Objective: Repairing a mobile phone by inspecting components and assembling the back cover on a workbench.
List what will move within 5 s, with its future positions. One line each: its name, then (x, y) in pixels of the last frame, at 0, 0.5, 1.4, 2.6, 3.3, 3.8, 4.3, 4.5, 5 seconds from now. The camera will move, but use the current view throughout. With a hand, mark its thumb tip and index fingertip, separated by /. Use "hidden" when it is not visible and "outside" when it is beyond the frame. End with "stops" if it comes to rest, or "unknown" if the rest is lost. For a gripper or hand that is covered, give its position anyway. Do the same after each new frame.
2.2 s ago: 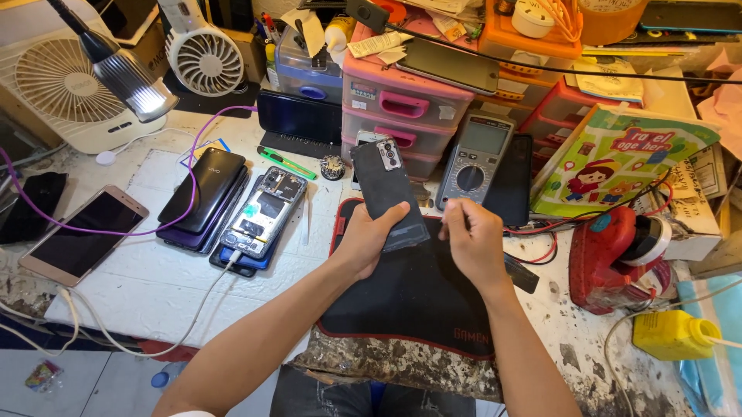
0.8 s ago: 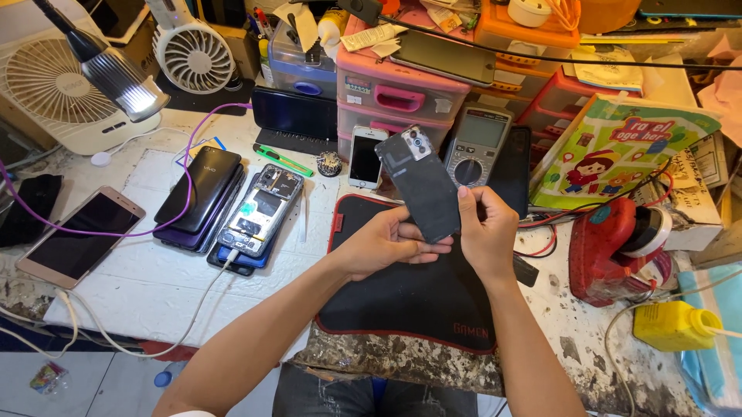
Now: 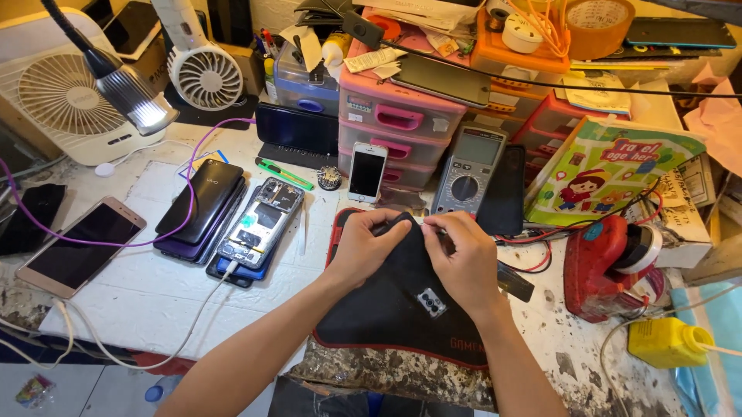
black phone back cover: (415, 269) (414, 288) (408, 215) (382, 283) (380, 285) (378, 285) (385, 294) (384, 278) (385, 269)
left hand: (410, 222)/(411, 220) (411, 242)/(412, 241) (369, 183)/(370, 186) (402, 243)/(400, 253) (399, 245)/(400, 255) (398, 245)/(398, 254) (406, 254)/(405, 263) (409, 239)/(411, 249) (404, 228)/(407, 233)
right hand: (423, 223)/(425, 223) (417, 236)/(418, 236) (476, 209)/(462, 216) (420, 235)/(415, 243) (419, 240)/(414, 248) (416, 240)/(413, 251) (418, 240)/(424, 258) (483, 191)/(482, 209) (437, 236)/(430, 236)

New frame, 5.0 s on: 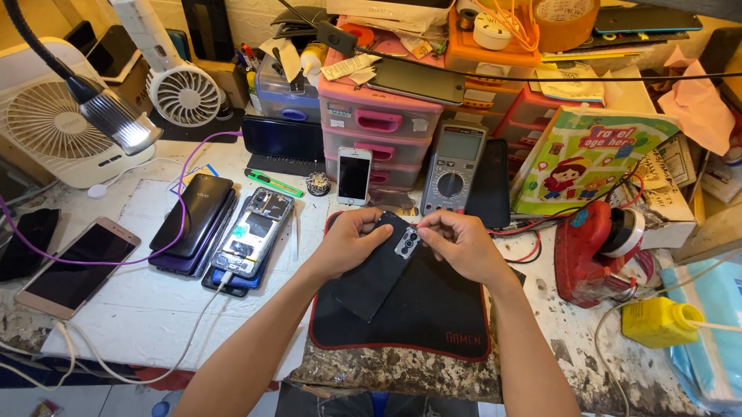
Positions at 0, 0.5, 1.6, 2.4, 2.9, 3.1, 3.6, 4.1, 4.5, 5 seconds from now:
black phone back cover: (376, 268) (360, 290) (361, 291) (390, 299) (388, 298) (377, 294) (380, 280) (366, 285) stops
left hand: (391, 226)/(395, 231) (390, 244)/(391, 253) (382, 226)/(383, 230) (409, 255)/(406, 251) (393, 251)/(393, 254) (375, 228)/(371, 227) (390, 239)/(385, 244) (384, 235)/(389, 242) (387, 237)/(391, 245) (387, 241)/(391, 248)
right hand: (423, 231)/(417, 232) (398, 255)/(398, 258) (396, 255)/(393, 258) (419, 259)/(419, 268) (411, 252)/(408, 259) (403, 246)/(398, 252) (409, 245)/(407, 250) (402, 245)/(400, 249) (404, 248)/(402, 252) (405, 254)/(404, 256)

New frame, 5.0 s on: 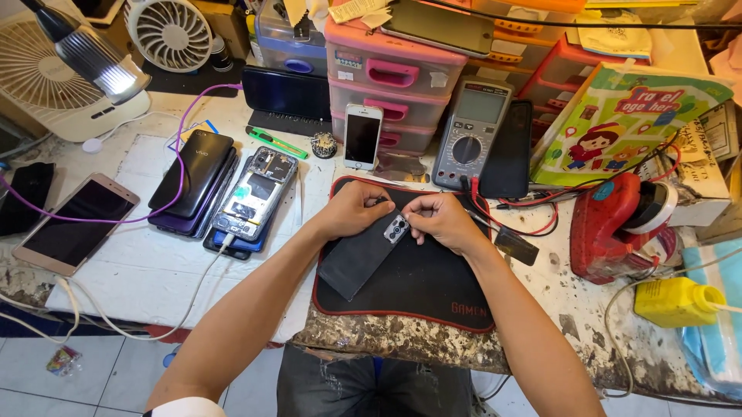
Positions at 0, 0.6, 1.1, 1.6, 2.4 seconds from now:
right hand: (405, 219)/(404, 220) (408, 221)/(403, 220) (408, 205)/(403, 213) (403, 216)/(401, 219) (407, 202)/(402, 206)

